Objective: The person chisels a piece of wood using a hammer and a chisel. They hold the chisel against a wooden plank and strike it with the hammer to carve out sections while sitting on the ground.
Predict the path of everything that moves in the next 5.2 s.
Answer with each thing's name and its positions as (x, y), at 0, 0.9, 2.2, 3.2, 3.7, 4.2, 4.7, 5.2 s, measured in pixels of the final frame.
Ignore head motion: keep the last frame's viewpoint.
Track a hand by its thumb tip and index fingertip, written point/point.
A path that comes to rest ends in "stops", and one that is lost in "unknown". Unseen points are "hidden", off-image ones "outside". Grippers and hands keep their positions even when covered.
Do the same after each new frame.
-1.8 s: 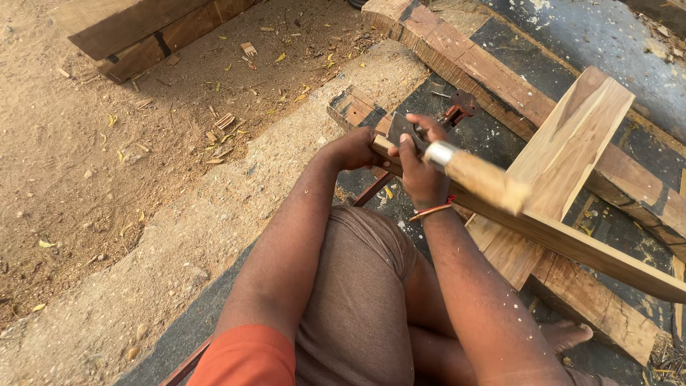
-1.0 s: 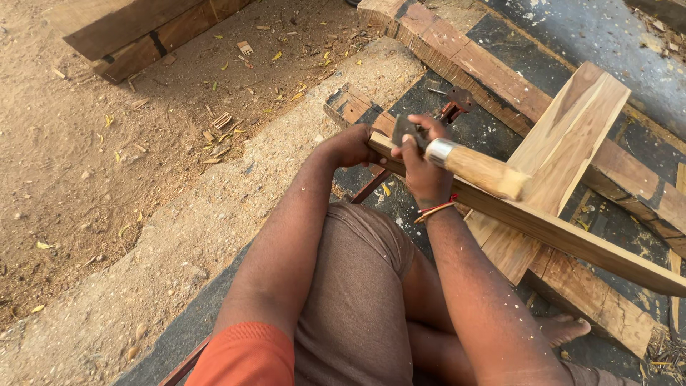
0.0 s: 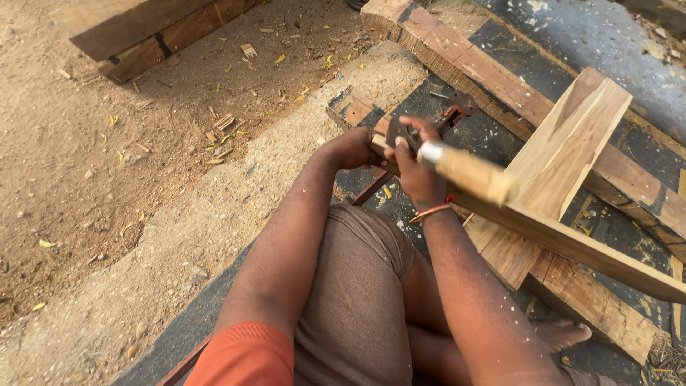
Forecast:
wide chisel with wooden handle: (450, 163) (451, 173) (537, 264) (457, 182) (463, 185) (462, 186) (465, 183) (461, 179)
long wooden plank with tapered end: (536, 227) (531, 226) (568, 234) (533, 234) (539, 234) stops
left hand: (385, 162)/(383, 158) (380, 163)/(382, 155) (453, 176)/(456, 152) (378, 166)/(381, 148) stops
right hand: (396, 141)/(403, 118) (401, 148)/(409, 128) (506, 229)/(511, 209) (413, 149)/(420, 130) (416, 154)/(425, 131) (414, 154)/(421, 134) (416, 151)/(423, 132) (411, 145)/(420, 124)

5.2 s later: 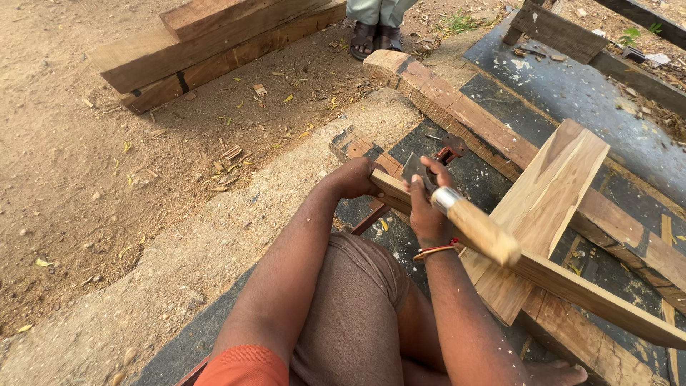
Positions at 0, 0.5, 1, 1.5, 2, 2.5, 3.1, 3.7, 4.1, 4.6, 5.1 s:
wide chisel with wooden handle: (460, 211) (459, 211) (453, 222) (456, 210) (467, 208) (478, 219) (483, 220) (485, 240) (486, 231) (481, 237) (480, 231)
long wooden plank with tapered end: (535, 269) (533, 270) (530, 269) (533, 269) (526, 266) (526, 266) (526, 269) (535, 269) (552, 278) (536, 269) (544, 274)
right hand: (414, 178)/(422, 160) (409, 174)/(418, 156) (414, 180)/(422, 164) (416, 180)/(426, 162) (421, 186)/(430, 168) (433, 189)/(441, 173) (444, 196)/(454, 179) (439, 199)/(451, 183) (439, 194)/(449, 178) stops

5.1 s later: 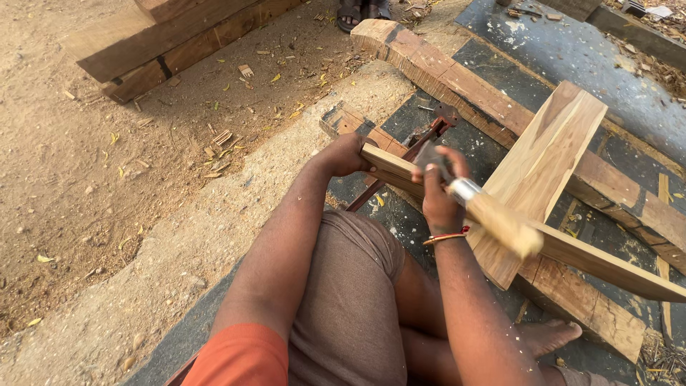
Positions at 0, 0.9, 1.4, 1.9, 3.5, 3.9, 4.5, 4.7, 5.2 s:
wide chisel with wooden handle: (477, 200) (472, 191) (473, 203) (469, 202) hidden hidden (442, 169) (459, 160) (510, 166)
long wooden plank with tapered end: (542, 239) (537, 239) (534, 236) (528, 234) hidden hidden (508, 197) (492, 196) (549, 209)
left hand: (374, 171)/(376, 155) (375, 171)/(376, 156) (375, 171)/(377, 156) (374, 172)/(377, 156) (329, 190)/(332, 171) (317, 197)/(321, 175) (321, 156)/(326, 137) (354, 148)/(361, 134) (411, 153)/(417, 148)

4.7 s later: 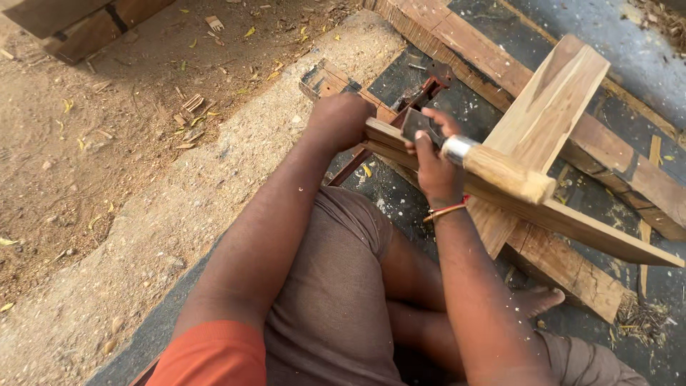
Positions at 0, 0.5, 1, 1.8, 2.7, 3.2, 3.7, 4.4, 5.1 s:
wide chisel with wooden handle: (475, 159) (537, 169) (534, 180) (547, 195) (553, 203) (545, 207) (535, 199) (532, 195) (538, 195)
long wooden plank with tapered end: (510, 202) (572, 226) (569, 236) (588, 233) (594, 233) (579, 229) (585, 231) (585, 231) (597, 243)
left hand: (361, 135)/(370, 119) (424, 143)/(432, 139) (424, 142)/(430, 139) (428, 141)/(431, 136) (425, 146)/(428, 138) stops
right hand: (426, 130)/(434, 111) (486, 138)/(499, 119) (482, 147)/(499, 125) (496, 147)/(513, 127) (499, 155)/(516, 135) (495, 158)/(510, 139) (486, 157)/(502, 136) (483, 155)/(500, 134) (490, 156)/(506, 135)

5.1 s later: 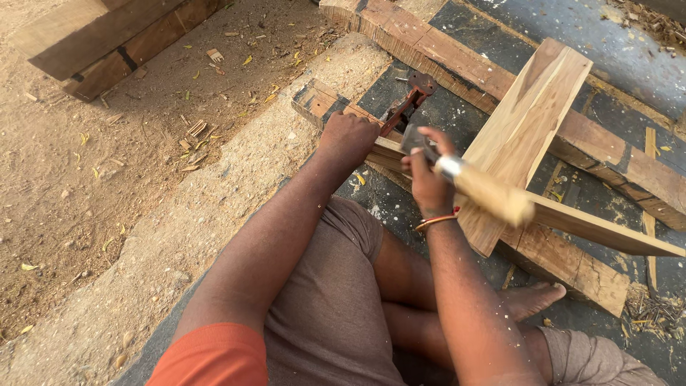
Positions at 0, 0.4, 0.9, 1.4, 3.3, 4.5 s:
wide chisel with wooden handle: (465, 177) (478, 183) (479, 184) (477, 183) (480, 190) (484, 187)
long wooden plank with tapered end: (531, 209) (516, 199) (514, 201) (522, 202) (521, 197) (516, 203)
right hand: (419, 147)/(429, 127) (431, 144)/(441, 124) (430, 148)/(440, 129) (432, 149)/(445, 130) stops

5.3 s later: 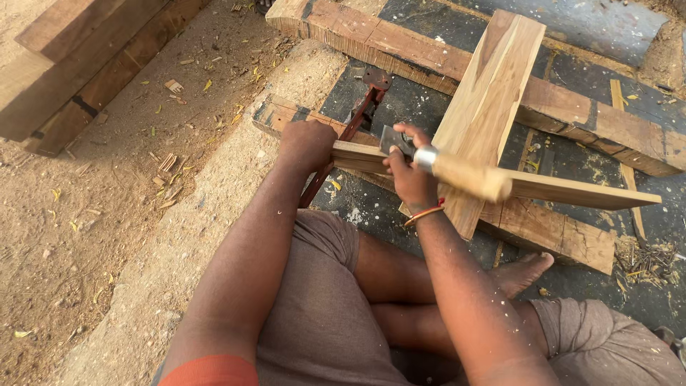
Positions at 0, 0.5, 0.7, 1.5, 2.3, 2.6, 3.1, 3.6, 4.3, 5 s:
wide chisel with wooden handle: (443, 166) (447, 167) (448, 169) (466, 178) (467, 186) (471, 176) (472, 181) (469, 189) (461, 187) (454, 185)
long wooden plank with tapered end: (506, 183) (500, 180) (500, 181) (491, 180) (486, 180) (482, 179) (487, 181) (489, 183) (484, 183) (481, 182)
right hand: (398, 147)/(406, 126) (400, 152)/(408, 130) (405, 149)/(413, 130) (414, 151)/(423, 132) (426, 154)/(437, 136) (422, 159)/(431, 140) (423, 159)/(433, 141) (417, 158)/(427, 140) (408, 155)/(418, 137) (399, 155)/(408, 134)

